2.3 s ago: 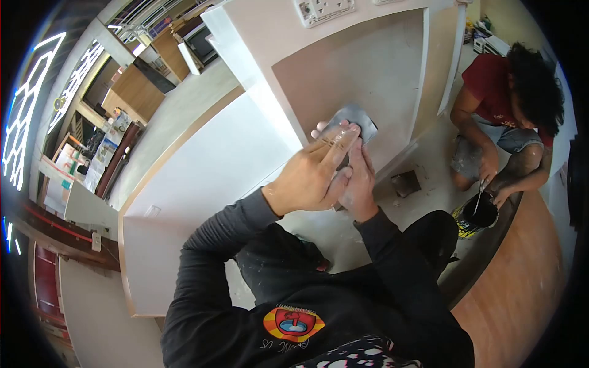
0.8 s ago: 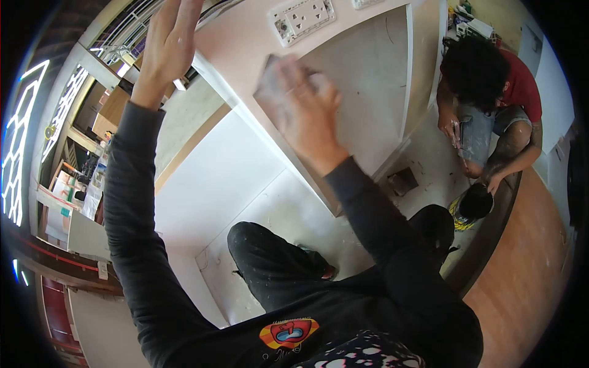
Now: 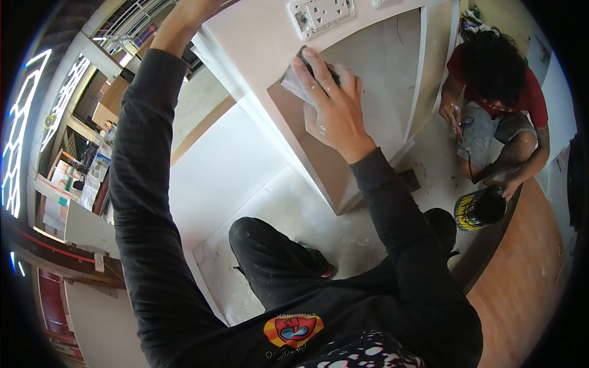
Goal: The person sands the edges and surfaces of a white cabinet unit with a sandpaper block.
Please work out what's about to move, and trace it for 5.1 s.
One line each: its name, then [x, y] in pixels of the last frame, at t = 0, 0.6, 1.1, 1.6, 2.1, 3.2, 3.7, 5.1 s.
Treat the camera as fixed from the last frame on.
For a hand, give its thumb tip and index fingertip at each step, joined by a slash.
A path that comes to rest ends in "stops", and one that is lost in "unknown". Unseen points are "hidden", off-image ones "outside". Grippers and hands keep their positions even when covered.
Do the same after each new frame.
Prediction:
gray sandpaper block: [306, 77] [320, 52] [344, 29] [328, 29] [333, 23] [367, 12] [404, 2] outside
right hand: [309, 98]/[297, 59] [316, 85]/[302, 39] [338, 62]/[330, 23] [321, 59]/[328, 15] [315, 51]/[326, 19] [370, 34]/outside [397, 15]/outside outside

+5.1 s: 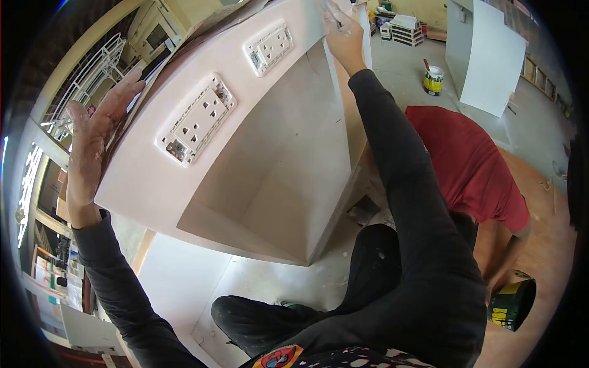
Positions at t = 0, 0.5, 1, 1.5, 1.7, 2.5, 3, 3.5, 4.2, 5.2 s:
gray sandpaper block: [329, 15] [308, 21] [316, 4] [317, 7] [297, 15] [314, 6] [320, 21] [312, 26] [288, 12] [306, 31]
left hand: [68, 105]/[135, 79] [67, 106]/[146, 88] [61, 113]/[138, 88] [62, 119]/[137, 87] [61, 120]/[133, 83] [55, 124]/[127, 81] [57, 125]/[128, 79] [58, 125]/[130, 80] [58, 112]/[127, 73] [58, 128]/[124, 76]
right hand: [335, 18]/[328, 0] [302, 44]/[307, 15] [300, 19]/outside [307, 22]/outside [304, 37]/[306, 6] [315, 20]/outside [309, 39]/[317, 12] [300, 50]/[300, 18] [285, 51]/[285, 15] [299, 43]/[300, 23]

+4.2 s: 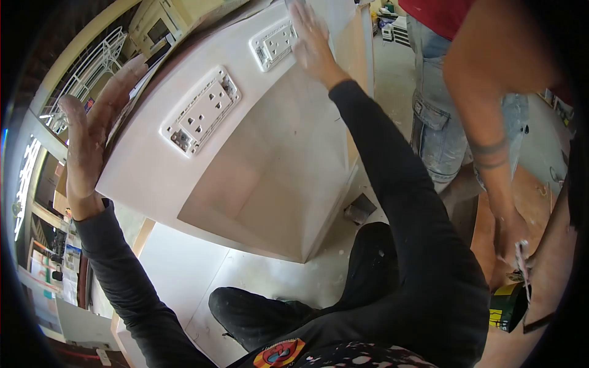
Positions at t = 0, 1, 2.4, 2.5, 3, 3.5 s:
gray sandpaper block: [297, 12] [314, 31] [282, 77] [286, 75] [301, 56] [261, 95]
left hand: [62, 104]/[135, 66] [63, 121]/[132, 69] [64, 117]/[128, 67] stops
right hand: [292, 51]/[294, 15] [306, 43]/[308, 23] [259, 75]/[291, 55] [258, 77]/[293, 59] [268, 58]/[303, 47] [235, 95]/[278, 75]

